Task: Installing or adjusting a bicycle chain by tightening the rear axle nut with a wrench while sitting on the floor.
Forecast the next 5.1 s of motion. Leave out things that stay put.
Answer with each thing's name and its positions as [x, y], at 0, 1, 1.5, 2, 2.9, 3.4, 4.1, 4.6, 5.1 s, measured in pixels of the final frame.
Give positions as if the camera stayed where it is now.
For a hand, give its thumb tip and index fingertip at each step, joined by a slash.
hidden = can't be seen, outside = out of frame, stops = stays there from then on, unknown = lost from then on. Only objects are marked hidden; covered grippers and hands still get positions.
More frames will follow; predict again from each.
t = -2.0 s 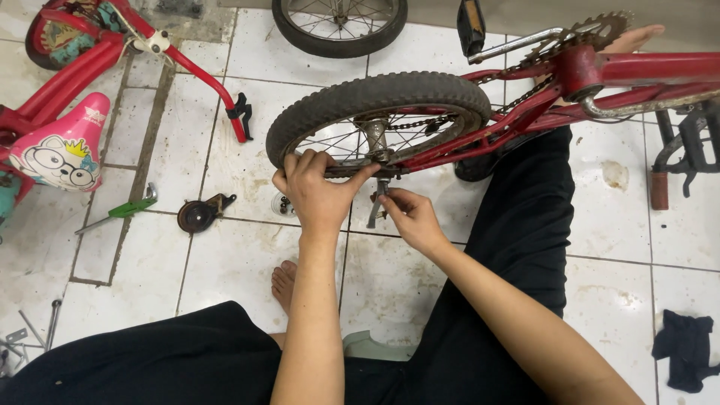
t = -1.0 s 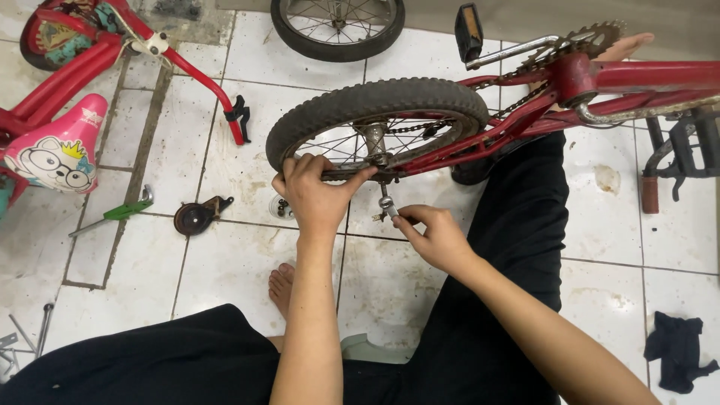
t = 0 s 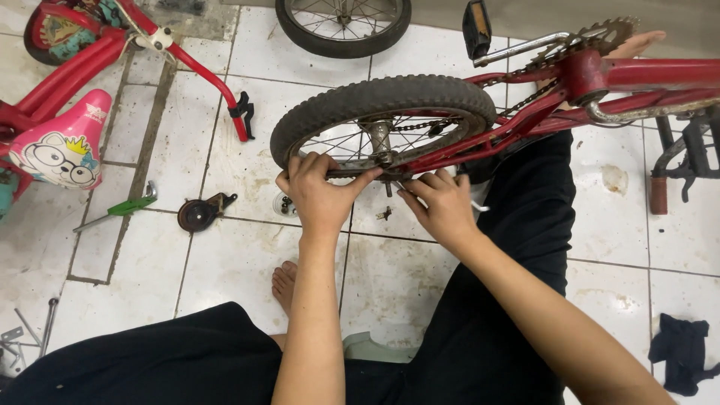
silver ring wrench: [434, 196] [378, 221] [417, 197] [449, 216] [376, 206] [450, 190] [375, 221] [376, 208] [459, 194]
right hand: [404, 189]/[405, 187] [383, 207]/[378, 209] [397, 195]/[399, 192] [408, 203]/[409, 203] [382, 201]/[378, 196] [410, 189]/[409, 187] [381, 212]/[377, 210] [383, 197]/[377, 195] [412, 189]/[414, 192]

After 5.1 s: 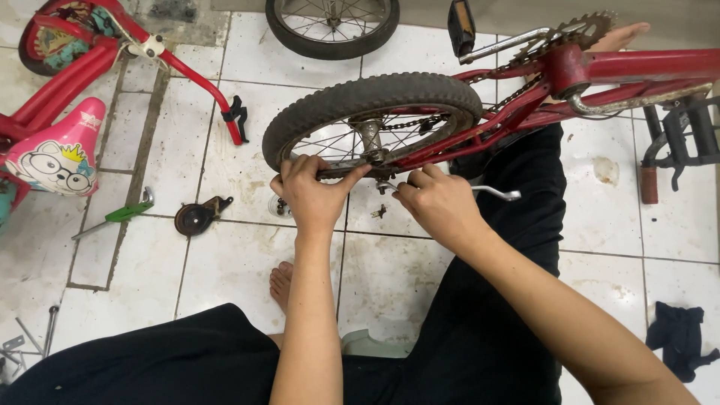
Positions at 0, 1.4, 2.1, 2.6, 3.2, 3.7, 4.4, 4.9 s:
silver ring wrench: [448, 190] [432, 191] [389, 225] [364, 203] [445, 187] [392, 228] [403, 197] [445, 200]
right hand: [403, 187]/[405, 189] [394, 185]/[394, 182] [389, 215]/[382, 215] [372, 199]/[367, 198] [400, 191]/[400, 190] [387, 214]/[379, 218] [390, 192]/[387, 194] [405, 206]/[412, 204]

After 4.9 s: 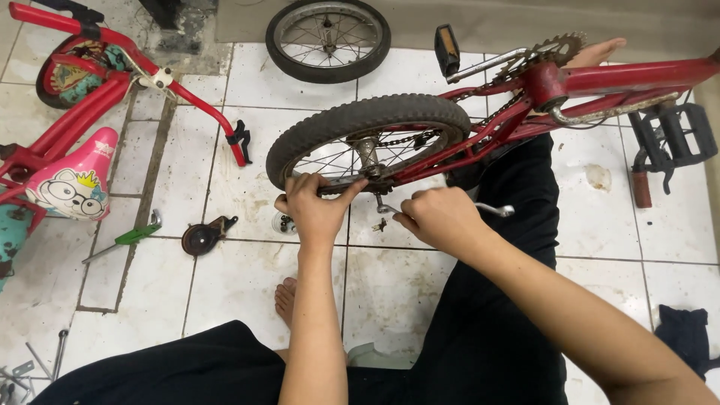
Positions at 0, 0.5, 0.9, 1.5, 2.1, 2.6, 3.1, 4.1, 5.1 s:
silver ring wrench: [444, 209] [392, 234] [378, 213] [439, 194] [380, 227] [422, 202] [441, 213] [384, 232] [440, 206]
right hand: [405, 217]/[413, 215] [390, 221]/[380, 224] [380, 209]/[372, 207] [401, 203]/[405, 201] [381, 216]/[374, 218] [398, 201]/[398, 200] [405, 214]/[407, 213] [384, 223]/[377, 228] [399, 209]/[404, 209]

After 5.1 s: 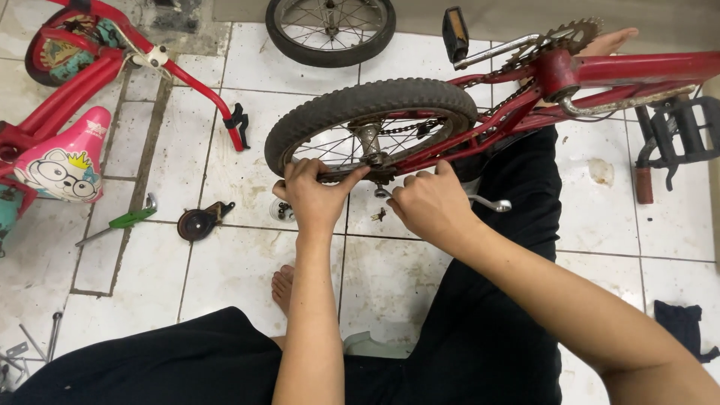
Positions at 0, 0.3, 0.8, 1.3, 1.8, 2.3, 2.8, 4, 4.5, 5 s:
silver ring wrench: [442, 198] [415, 223] [381, 214] [415, 200] [450, 200] [389, 228] [382, 206] [408, 227] [413, 202] [441, 189]
right hand: [400, 201]/[406, 200] [403, 215]/[399, 216] [382, 202]/[374, 203] [396, 190]/[395, 189] [408, 206]/[410, 206] [389, 217]/[382, 217] [385, 198]/[377, 194] [402, 218]/[393, 221] [401, 195]/[399, 194] [421, 192]/[425, 203]

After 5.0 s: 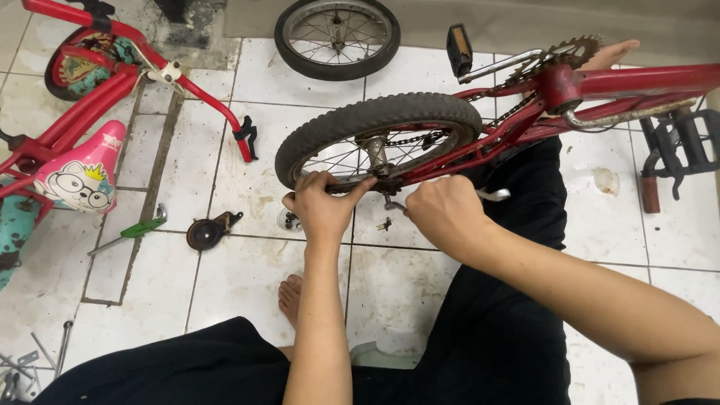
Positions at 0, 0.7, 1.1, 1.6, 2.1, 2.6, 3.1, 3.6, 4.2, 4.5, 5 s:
silver ring wrench: [447, 199] [401, 228] [427, 211] [444, 204] [410, 233] [419, 212] [443, 202] [406, 231] [412, 211] [441, 185] [435, 227]
right hand: [427, 202]/[431, 212] [403, 224]/[397, 235] [410, 204]/[411, 208] [425, 209]/[424, 221] [409, 228]/[404, 241] [407, 206]/[405, 210] [426, 206]/[428, 214] [406, 227]/[401, 238] [404, 206]/[404, 210] [413, 194]/[420, 193] [414, 225]/[417, 229]

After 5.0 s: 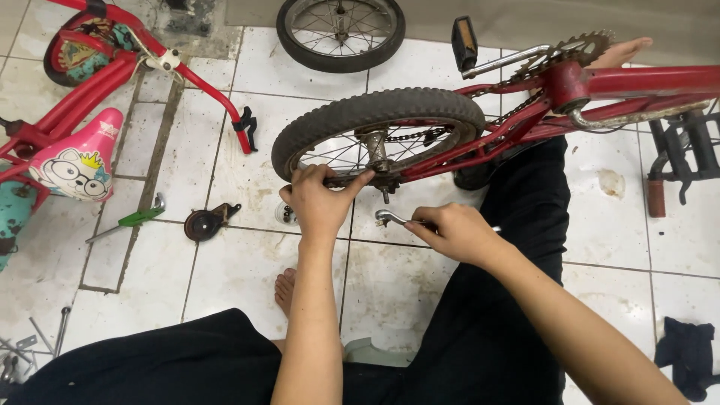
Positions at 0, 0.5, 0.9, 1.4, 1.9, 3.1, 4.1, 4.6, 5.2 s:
silver ring wrench: [436, 225] [404, 222] [435, 198] [441, 198] [409, 224] [447, 214] [440, 198] [433, 231] [398, 257]
right hand: [415, 222]/[417, 226] [404, 219]/[398, 231] [413, 196]/[416, 195] [421, 196]/[423, 207] [411, 218]/[404, 229] [421, 212]/[428, 218] [416, 196]/[418, 195] [412, 235]/[423, 242] [395, 256]/[396, 254]

